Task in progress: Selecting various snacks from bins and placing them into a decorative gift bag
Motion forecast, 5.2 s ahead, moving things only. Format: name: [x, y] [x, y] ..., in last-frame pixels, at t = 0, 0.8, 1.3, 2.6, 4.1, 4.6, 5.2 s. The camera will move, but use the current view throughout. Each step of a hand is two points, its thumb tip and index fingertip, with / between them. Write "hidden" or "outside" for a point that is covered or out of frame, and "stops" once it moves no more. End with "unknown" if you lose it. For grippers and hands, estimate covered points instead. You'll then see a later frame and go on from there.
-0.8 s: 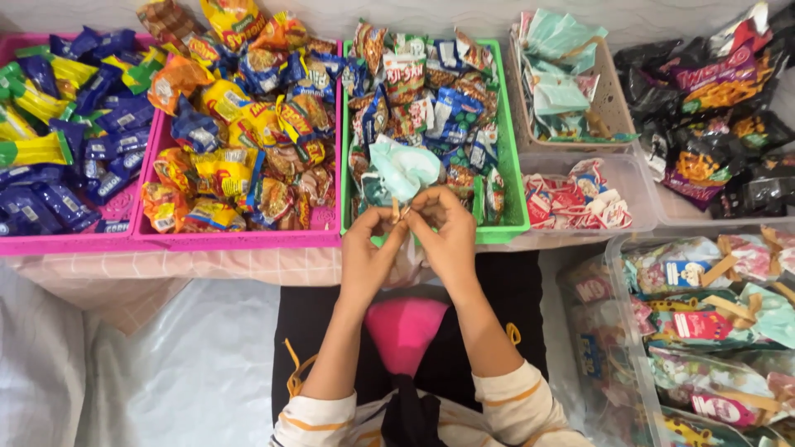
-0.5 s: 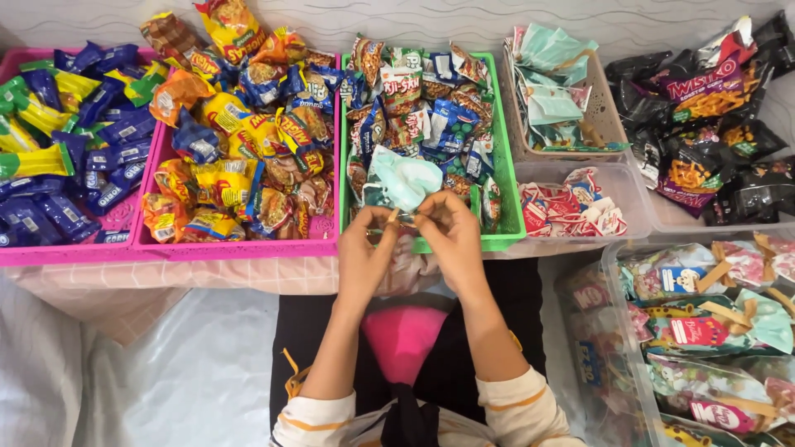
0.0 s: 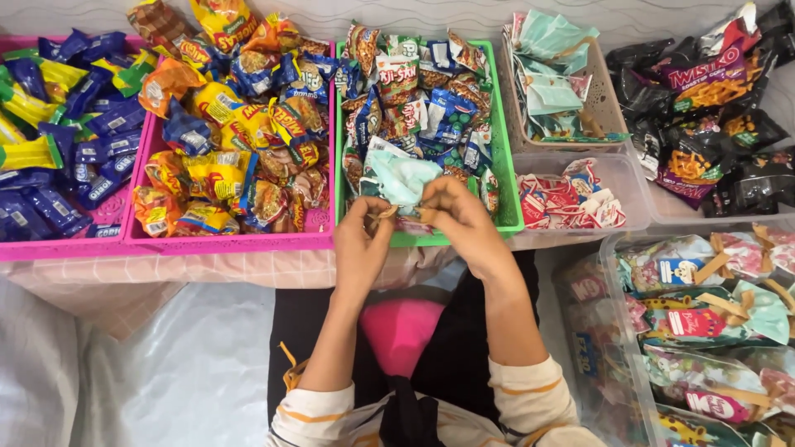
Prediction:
tan ribbon: [395, 214] [399, 220] [412, 220] [405, 212] [410, 215] [411, 212] [396, 201]
left hand: [388, 216]/[389, 212] [406, 222]/[391, 213] [409, 195]/[390, 191] [395, 207]/[395, 199] [390, 193]/[397, 188] [384, 192]/[395, 188] [386, 199]/[395, 198]
right hand: [423, 212]/[422, 196] [417, 225]/[422, 213] [409, 243]/[422, 229] [420, 226]/[417, 216] [407, 239]/[412, 235] [412, 242]/[423, 237] [407, 216]/[409, 212]

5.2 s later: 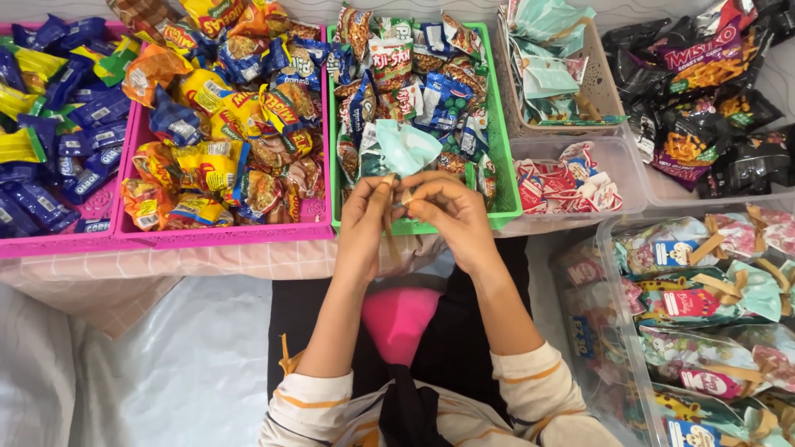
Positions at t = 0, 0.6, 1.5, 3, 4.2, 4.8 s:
left hand: [383, 187]/[393, 186] [386, 199]/[386, 193] [390, 190]/[383, 177] [388, 183]/[397, 179] [385, 191]/[401, 185] [366, 169]/[375, 164]
right hand: [407, 203]/[409, 199] [397, 188]/[394, 180] [396, 193]/[393, 182] [421, 181]/[409, 173] [410, 188]/[421, 155] [439, 184]/[443, 152]

